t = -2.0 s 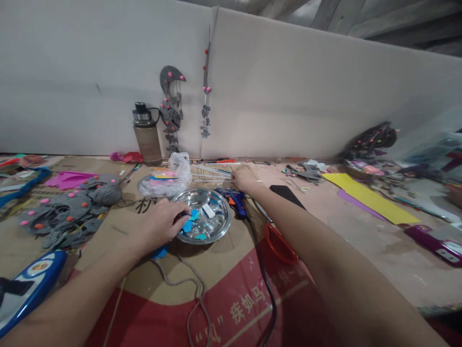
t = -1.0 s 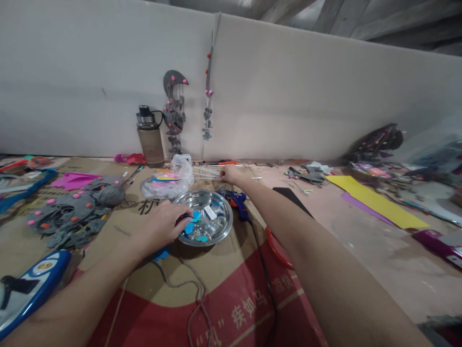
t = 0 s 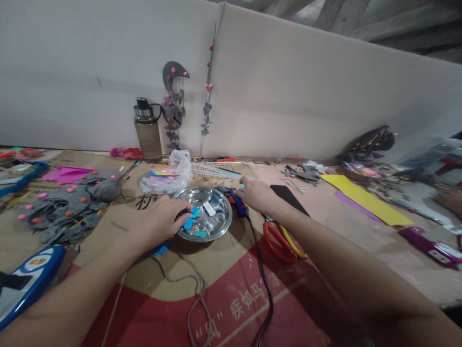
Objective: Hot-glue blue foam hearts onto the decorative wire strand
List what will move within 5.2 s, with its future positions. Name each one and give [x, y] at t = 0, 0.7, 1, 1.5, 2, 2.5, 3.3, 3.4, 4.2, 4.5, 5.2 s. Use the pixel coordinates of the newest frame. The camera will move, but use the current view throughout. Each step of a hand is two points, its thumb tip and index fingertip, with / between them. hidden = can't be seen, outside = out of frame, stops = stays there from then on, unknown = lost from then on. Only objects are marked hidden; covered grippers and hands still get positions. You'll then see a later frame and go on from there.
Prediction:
blue hot glue gun: [238, 203] [233, 196] [236, 186] [221, 188] stops
stack of blue foam hearts: [188, 223] [188, 223] [188, 223] [189, 222] [174, 189] [173, 188] [175, 190] [177, 192] [183, 195] [186, 196] [186, 195]
left hand: [190, 213]/[191, 214] [189, 214]/[191, 216] [189, 214]/[191, 216] [189, 215]/[192, 217] [176, 185]/[177, 186] [177, 190]/[176, 186] [180, 192]/[180, 195] [181, 192]/[181, 198] [187, 195]/[189, 195] [190, 195]/[190, 196] [192, 198]/[192, 198]
right hand: [235, 190]/[240, 183] [233, 203]/[234, 191] [239, 192]/[241, 183] [221, 194]/[218, 184] [203, 196]/[199, 198] [186, 222]/[182, 211] [195, 203]/[191, 201] [197, 201]/[193, 201] [194, 194]/[189, 189] [192, 193]/[194, 195] [191, 193]/[194, 194]

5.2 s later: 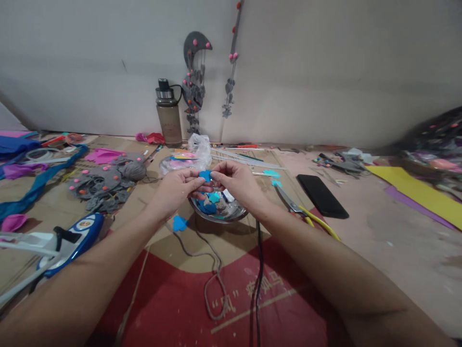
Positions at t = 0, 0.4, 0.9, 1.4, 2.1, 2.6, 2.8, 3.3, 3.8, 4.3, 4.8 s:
stack of blue foam hearts: [205, 176] [203, 176] [208, 179] [196, 171] [199, 174] [203, 178] [204, 179] [201, 174] [204, 174] [205, 174] [199, 169]
left hand: [211, 179]/[210, 179] [207, 176]/[207, 178] [215, 185]/[213, 185] [201, 173]/[201, 175] [205, 176]/[203, 179] [211, 181]/[209, 182] [214, 182]/[210, 182] [207, 175]/[206, 176] [211, 177]/[210, 176] [212, 178]/[213, 175] [204, 171]/[204, 173]
right hand: [210, 174]/[213, 175] [216, 168]/[213, 167] [213, 177]/[208, 172] [216, 199]/[210, 197] [217, 195]/[213, 193] [213, 180]/[213, 175] [211, 180]/[211, 180] [214, 171]/[216, 171] [210, 172]/[220, 175] [209, 174]/[218, 177] [209, 176]/[210, 176]

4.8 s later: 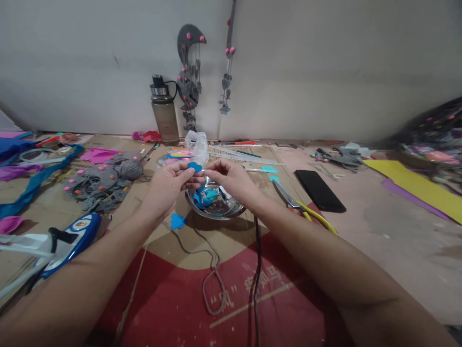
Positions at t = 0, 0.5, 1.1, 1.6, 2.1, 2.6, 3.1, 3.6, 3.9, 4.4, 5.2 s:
stack of blue foam hearts: [195, 167] [195, 167] [195, 169] [202, 170] [187, 161] [191, 163] [192, 165] [195, 168] [201, 170] [187, 160] [187, 161]
left hand: [200, 169]/[200, 170] [198, 169]/[198, 170] [200, 171]/[201, 171] [209, 175]/[209, 173] [192, 163]/[190, 164] [195, 166]/[195, 167] [196, 168]/[194, 168] [201, 171]/[202, 169] [208, 174]/[209, 170] [192, 164]/[190, 164] [191, 163]/[191, 163]
right hand: [205, 173]/[206, 174] [208, 202]/[207, 203] [208, 168]/[212, 170] [210, 170]/[211, 172] [203, 193]/[198, 190] [211, 201]/[204, 203] [208, 190]/[204, 192] [209, 168]/[209, 170] [209, 170]/[209, 175] [205, 182]/[203, 180] [216, 191]/[209, 188]

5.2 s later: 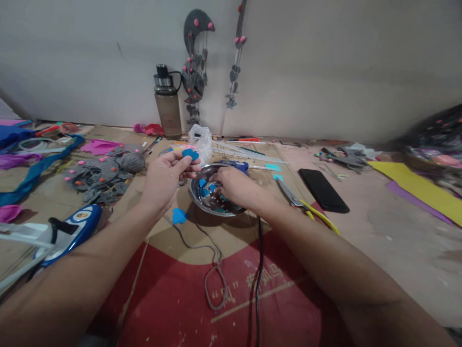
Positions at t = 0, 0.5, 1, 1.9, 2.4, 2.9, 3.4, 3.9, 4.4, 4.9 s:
stack of blue foam hearts: [191, 154] [194, 156] [197, 161] [201, 162] [203, 164] [193, 155] [195, 157] [197, 161] [202, 166] [199, 161]
left hand: [195, 156]/[194, 156] [199, 159]/[197, 160] [202, 164]/[200, 163] [206, 165]/[208, 163] [211, 167]/[211, 164] [195, 158]/[195, 158] [197, 160]/[197, 160] [202, 163]/[200, 163] [208, 166]/[206, 167] [203, 163]/[202, 162]
right hand: [218, 187]/[211, 184] [215, 185]/[213, 187] [220, 152]/[212, 152] [211, 161]/[210, 160] [208, 162]/[209, 164] [208, 192]/[207, 190] [211, 190]/[209, 190] [219, 171]/[215, 170] [214, 169]/[212, 170] [209, 162]/[213, 167]

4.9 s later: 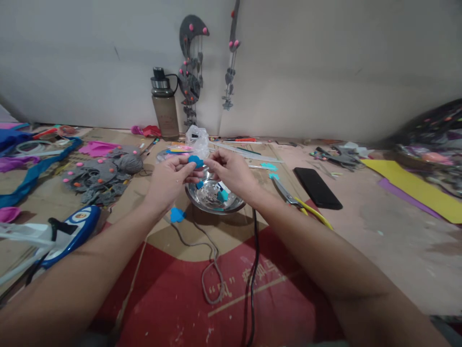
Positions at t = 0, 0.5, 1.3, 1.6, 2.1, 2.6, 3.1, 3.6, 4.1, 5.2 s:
stack of blue foam hearts: [196, 161] [184, 155] [186, 158] [195, 163] [191, 158] [168, 149] [171, 150] [174, 151] [197, 162] [197, 164]
left hand: [200, 163]/[199, 162] [187, 157]/[188, 156] [192, 160]/[191, 160] [200, 165]/[199, 164] [193, 159]/[193, 158] [170, 149]/[169, 150] [172, 151]/[171, 152] [177, 150]/[174, 151] [203, 166]/[202, 166] [201, 166]/[196, 163]
right hand: [206, 162]/[209, 167] [201, 185]/[201, 179] [202, 160]/[205, 161] [205, 168]/[207, 164] [198, 163]/[205, 153] [193, 229]/[190, 234] [196, 216]/[171, 211] [193, 182]/[184, 173] [202, 164]/[206, 166] [204, 165]/[206, 165]

